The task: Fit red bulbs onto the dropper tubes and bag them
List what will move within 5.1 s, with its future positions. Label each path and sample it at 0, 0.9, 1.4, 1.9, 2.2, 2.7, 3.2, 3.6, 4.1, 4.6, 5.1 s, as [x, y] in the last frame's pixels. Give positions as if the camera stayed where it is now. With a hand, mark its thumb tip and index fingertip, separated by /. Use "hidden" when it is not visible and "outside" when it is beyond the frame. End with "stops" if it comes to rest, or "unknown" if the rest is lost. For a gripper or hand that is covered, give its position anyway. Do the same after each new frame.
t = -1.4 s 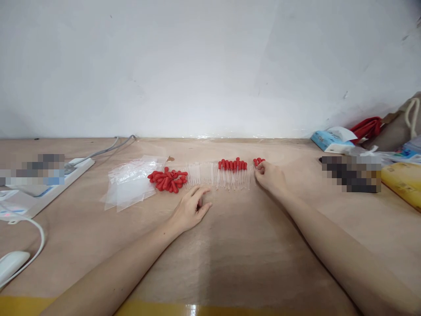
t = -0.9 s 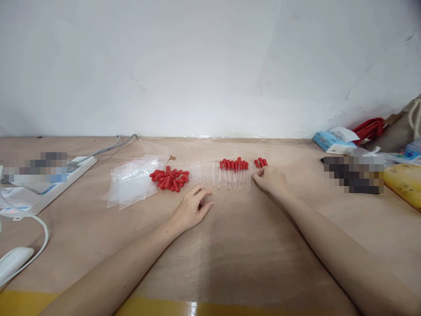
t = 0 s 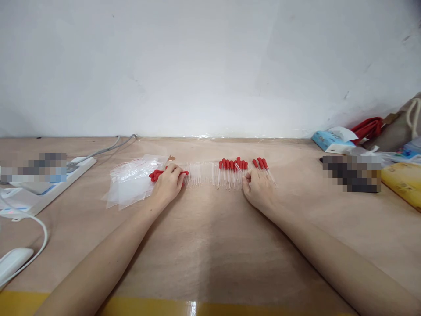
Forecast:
red rubber bulb: hidden hidden [205, 188] [207, 194] [210, 200] [212, 202] [253, 157] [255, 161] stops
clear dropper tube: [243, 172] [236, 176] [226, 186] [221, 194] [221, 199] [221, 201] [258, 167] [260, 170] hidden hidden hidden
left hand: [184, 173]/[184, 175] [186, 174]/[182, 177] [205, 189]/[209, 188] [210, 196]/[213, 196] [212, 203]/[214, 201] [214, 205]/[215, 203] [206, 200]/[210, 187] [207, 200]/[211, 191] [207, 201]/[211, 195] [189, 171]/[191, 173] [188, 167]/[185, 168]
right hand: [246, 178]/[247, 179] [243, 182]/[242, 184] [236, 189]/[229, 187] [234, 196]/[224, 195] [236, 197]/[226, 198] [228, 201]/[222, 202] [257, 168]/[260, 175] [259, 170]/[266, 178] [254, 177]/[257, 183] [255, 172]/[257, 173] [251, 176]/[253, 176]

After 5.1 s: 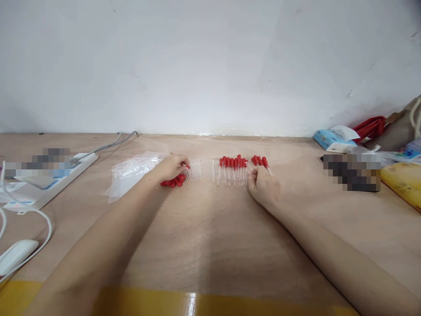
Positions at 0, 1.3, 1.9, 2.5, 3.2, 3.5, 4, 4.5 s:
red rubber bulb: [184, 164] [208, 198] [209, 203] [220, 178] [249, 161] stops
clear dropper tube: [249, 170] [221, 198] [219, 203] [231, 182] [252, 169] hidden hidden hidden
clear dropper tube: hidden hidden hidden hidden hidden hidden [248, 166] [243, 174]
left hand: [188, 164]/[186, 165] [211, 201]/[214, 200] [213, 207]/[216, 205] [209, 201]/[209, 182] [207, 202]/[211, 197] [208, 201]/[211, 198] [186, 177]/[187, 175] [183, 176]/[182, 180]
right hand: [251, 174]/[253, 174] [227, 198]/[223, 199] [223, 201]/[226, 207] [236, 184]/[235, 188] [253, 169]/[255, 172] [250, 173]/[251, 179] [250, 169]/[251, 171] [244, 182]/[246, 183]

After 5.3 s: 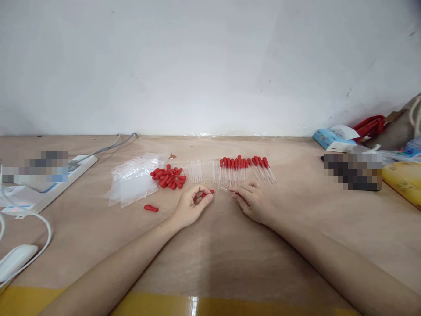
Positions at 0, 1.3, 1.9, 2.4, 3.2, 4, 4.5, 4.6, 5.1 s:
red rubber bulb: [209, 192] [210, 203] [216, 193] [255, 160] hidden hidden hidden hidden hidden
clear dropper tube: [226, 189] [221, 202] [228, 196] [259, 169] hidden hidden hidden hidden hidden
left hand: [212, 196]/[211, 196] [215, 205]/[219, 205] [212, 200]/[215, 189] [212, 203]/[215, 199] [213, 204]/[215, 200] [212, 205]/[215, 201] [200, 197]/[205, 193] [195, 192]/[201, 188] [152, 220]/[160, 205]
right hand: [235, 195]/[229, 192] [228, 201]/[224, 204] [233, 196]/[234, 200] [256, 168]/[261, 174] [248, 167]/[255, 171] [238, 170]/[241, 173] [230, 169]/[229, 169] [229, 170]/[228, 172] [231, 181]/[234, 182]

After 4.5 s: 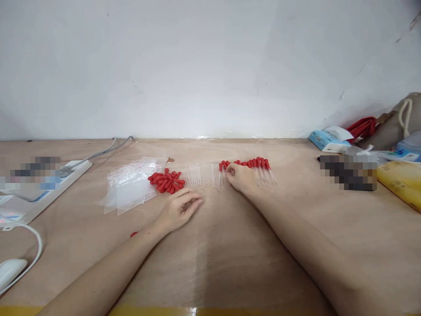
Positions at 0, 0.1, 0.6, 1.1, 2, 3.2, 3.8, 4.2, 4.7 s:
red rubber bulb: [134, 234] [134, 234] [155, 214] [170, 209] [209, 197] [214, 190] [248, 161] hidden hidden
clear dropper tube: hidden hidden hidden [230, 181] [221, 199] [226, 194] [252, 170] hidden hidden
left hand: [200, 202]/[206, 198] [195, 197]/[202, 193] [151, 228]/[159, 211] [170, 209]/[173, 209] [212, 200]/[215, 200] [207, 201]/[210, 186] [207, 203]/[211, 202] [201, 194]/[200, 196] [186, 182]/[184, 180]
right hand: [229, 171]/[228, 172] [228, 173]/[227, 174] [231, 184]/[233, 185] [237, 189]/[239, 193] [232, 201]/[224, 198] [234, 196]/[233, 200] [249, 168]/[253, 172] [226, 175]/[228, 179] [226, 173]/[228, 179]

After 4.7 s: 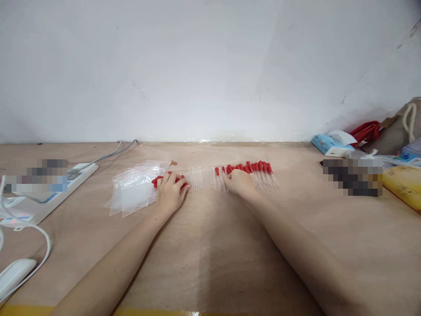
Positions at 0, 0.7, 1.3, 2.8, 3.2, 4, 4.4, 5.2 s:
red rubber bulb: hidden [208, 197] [212, 200] [215, 207] [251, 161] hidden hidden hidden
clear dropper tube: [225, 176] [227, 195] [223, 200] [224, 208] [256, 170] hidden hidden hidden
clear dropper tube: hidden hidden hidden hidden hidden hidden [222, 178] [234, 183]
left hand: [188, 185]/[187, 184] [211, 201]/[210, 190] [213, 203]/[216, 199] [218, 209]/[220, 204] [202, 195]/[203, 190] [193, 192]/[184, 184] [187, 190]/[181, 188] [193, 187]/[196, 184]
right hand: [228, 176]/[230, 183] [238, 199]/[231, 196] [234, 205]/[228, 202] [232, 210]/[232, 212] [256, 171]/[259, 178] [227, 179]/[230, 183] [224, 180]/[228, 184] [246, 189]/[239, 187]

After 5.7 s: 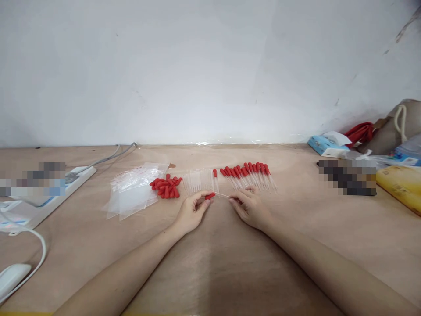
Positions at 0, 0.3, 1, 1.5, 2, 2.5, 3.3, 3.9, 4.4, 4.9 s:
red rubber bulb: [210, 196] [209, 201] [213, 211] [210, 212] [237, 171] [239, 171] hidden hidden hidden hidden
clear dropper tube: [224, 196] [222, 200] [224, 208] [222, 211] [245, 181] [245, 179] hidden hidden hidden hidden
dropper with red bulb: [216, 178] [216, 178] [216, 178] [216, 178] [216, 178] [216, 178] [226, 172] [233, 170] stops
clear dropper tube: hidden hidden hidden hidden hidden hidden hidden hidden [222, 172] [235, 189]
left hand: [211, 202]/[213, 195] [213, 203]/[215, 203] [215, 211]/[219, 215] [216, 214]/[217, 215] [209, 206]/[210, 195] [211, 208]/[213, 207] [177, 183]/[173, 183] [175, 181]/[171, 183] [169, 182]/[173, 179] [175, 177]/[177, 171]
right hand: [233, 200]/[229, 200] [234, 202]/[228, 204] [239, 205]/[230, 207] [230, 209]/[229, 214] [247, 183]/[247, 188] [244, 179]/[247, 184] [227, 178]/[231, 186] [220, 182]/[225, 186] [227, 178]/[228, 184] [242, 195]/[236, 192]

